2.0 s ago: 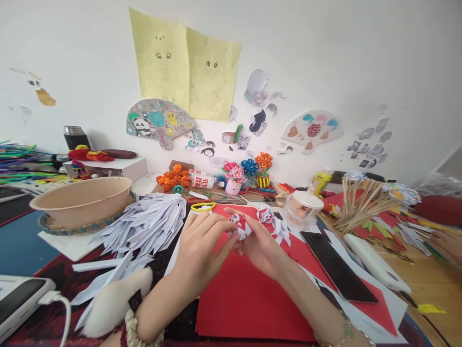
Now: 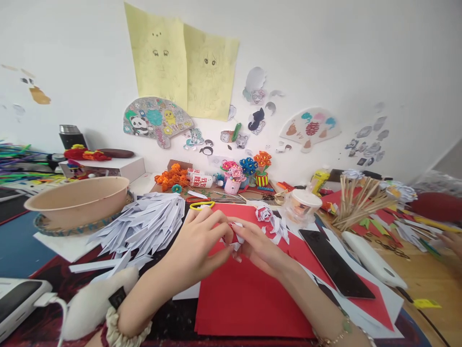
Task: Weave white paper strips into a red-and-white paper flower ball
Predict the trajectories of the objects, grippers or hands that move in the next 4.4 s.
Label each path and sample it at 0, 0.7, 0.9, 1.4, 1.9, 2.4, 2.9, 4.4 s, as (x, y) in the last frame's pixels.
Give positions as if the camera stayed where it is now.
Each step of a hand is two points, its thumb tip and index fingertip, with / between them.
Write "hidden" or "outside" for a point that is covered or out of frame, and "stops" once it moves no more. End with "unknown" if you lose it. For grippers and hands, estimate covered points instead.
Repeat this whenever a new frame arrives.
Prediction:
red-and-white paper flower ball: (236, 237) (234, 229) (235, 225) (241, 221) (240, 222) (243, 222) (237, 226) (240, 220)
left hand: (230, 241)/(228, 245) (227, 230)/(227, 239) (223, 241)/(235, 243) (226, 239)/(235, 236) (227, 241)/(239, 235) (237, 254)/(252, 243) (232, 235)/(237, 238) (232, 245)/(241, 230)
right hand: (231, 223)/(220, 228) (237, 217)/(223, 220) (239, 214)/(232, 227) (247, 210)/(231, 206) (247, 211)/(231, 204) (251, 211)/(233, 205) (246, 217)/(229, 210) (244, 223)/(232, 209)

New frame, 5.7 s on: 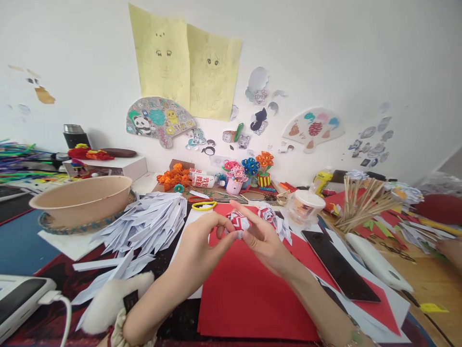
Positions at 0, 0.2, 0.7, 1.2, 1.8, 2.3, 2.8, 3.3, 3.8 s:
left hand: (232, 230)/(232, 236) (228, 230)/(230, 236) (231, 233)/(235, 232) (233, 240)/(239, 241) (231, 228)/(236, 232) (235, 244)/(241, 234) (229, 239)/(243, 229) (228, 240)/(238, 230) (226, 230)/(236, 226)
right hand: (241, 232)/(232, 203) (240, 231)/(231, 202) (239, 226)/(234, 199) (244, 222)/(237, 197) (238, 229)/(234, 200) (242, 226)/(238, 198) (244, 223)/(243, 192) (242, 224)/(239, 196) (239, 226)/(239, 197)

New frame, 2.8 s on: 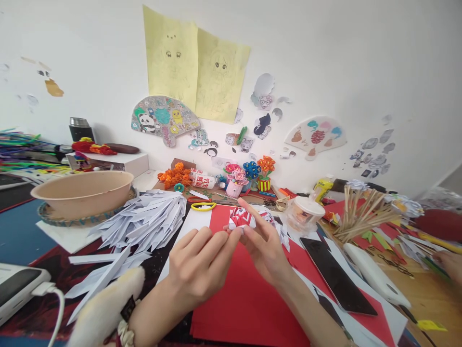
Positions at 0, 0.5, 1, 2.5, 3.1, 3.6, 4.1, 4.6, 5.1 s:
red-and-white paper flower ball: (241, 220) (240, 220) (239, 218) (236, 223) (239, 223) (238, 226) (236, 229) (236, 232) (232, 233)
left hand: (227, 241)/(242, 231) (226, 242)/(237, 232) (225, 231)/(235, 228) (230, 234)/(232, 239) (236, 243)/(245, 235) (232, 231)/(237, 234) (233, 233)/(233, 238) (233, 238)/(231, 243) (233, 236)/(230, 242)
right hand: (243, 225)/(244, 195) (242, 226)/(240, 199) (238, 228)/(239, 199) (232, 235)/(238, 207) (237, 233)/(245, 205) (231, 240)/(240, 209) (230, 241)/(236, 212) (229, 241)/(235, 212) (227, 245)/(237, 208)

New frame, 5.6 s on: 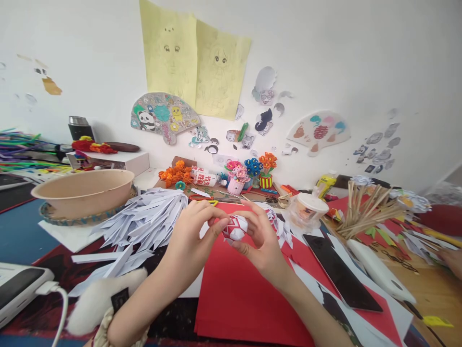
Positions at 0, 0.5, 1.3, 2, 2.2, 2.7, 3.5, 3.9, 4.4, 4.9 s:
red-and-white paper flower ball: (235, 227) (239, 229) (239, 229) (238, 229) (238, 227) (239, 226) (242, 227) (246, 225) (243, 229) (239, 227)
left hand: (226, 219)/(229, 229) (232, 228)/(233, 230) (232, 228)/(231, 231) (230, 228)/(230, 235) (230, 227)/(233, 235) (237, 236)/(239, 247) (236, 232)/(241, 235) (222, 215)/(226, 214) (245, 242)/(242, 216) (231, 236)/(234, 224)
right hand: (230, 242)/(242, 203) (229, 239)/(231, 212) (231, 236)/(231, 208) (233, 238)/(232, 206) (234, 237)/(234, 205) (236, 236)/(239, 203) (232, 239)/(236, 206) (244, 238)/(242, 202) (252, 243)/(237, 221) (242, 237)/(239, 208)

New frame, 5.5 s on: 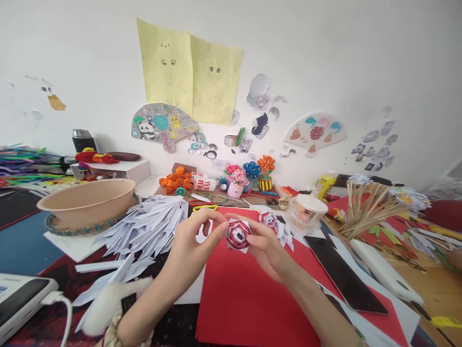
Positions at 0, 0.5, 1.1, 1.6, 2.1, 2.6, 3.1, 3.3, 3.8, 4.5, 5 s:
red-and-white paper flower ball: (238, 235) (237, 242) (234, 243) (235, 245) (235, 247) (235, 247) (239, 242) (240, 241) (236, 240) (240, 234) (241, 237)
left hand: (225, 222)/(225, 229) (229, 221)/(226, 233) (236, 225)/(231, 246) (235, 230)/(221, 238) (237, 231)/(220, 235) (237, 227)/(222, 237) (229, 224)/(225, 229) (228, 229)/(229, 231) (220, 241)/(229, 237) (221, 227)/(228, 229) (234, 239)/(234, 239)
right hand: (242, 236)/(228, 218) (240, 240)/(222, 225) (237, 244)/(220, 225) (237, 248)/(220, 225) (236, 248)/(223, 223) (236, 248)/(223, 221) (243, 246)/(228, 217) (245, 246)/(231, 215) (235, 246)/(225, 217) (246, 226)/(230, 214) (261, 227)/(227, 217)

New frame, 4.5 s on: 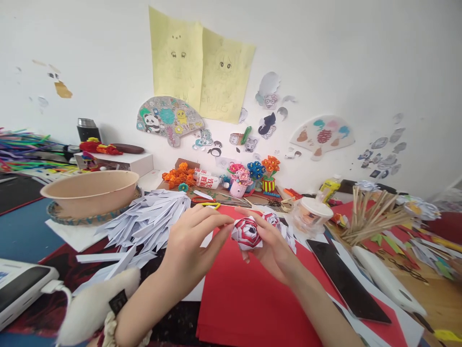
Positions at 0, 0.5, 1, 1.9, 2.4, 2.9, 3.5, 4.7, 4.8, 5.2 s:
left hand: (228, 225)/(235, 227) (241, 238)/(240, 238) (243, 248)/(240, 252) (237, 246)/(243, 247) (245, 235)/(245, 252) (246, 241)/(242, 247) (236, 227)/(239, 235) stops
right hand: (253, 225)/(236, 212) (269, 227)/(233, 215) (253, 244)/(235, 241) (253, 229)/(233, 234) (253, 234)/(240, 246) (254, 233)/(246, 249) (258, 226)/(245, 247) (256, 235)/(240, 233) (251, 237)/(240, 230) (245, 240)/(239, 226)

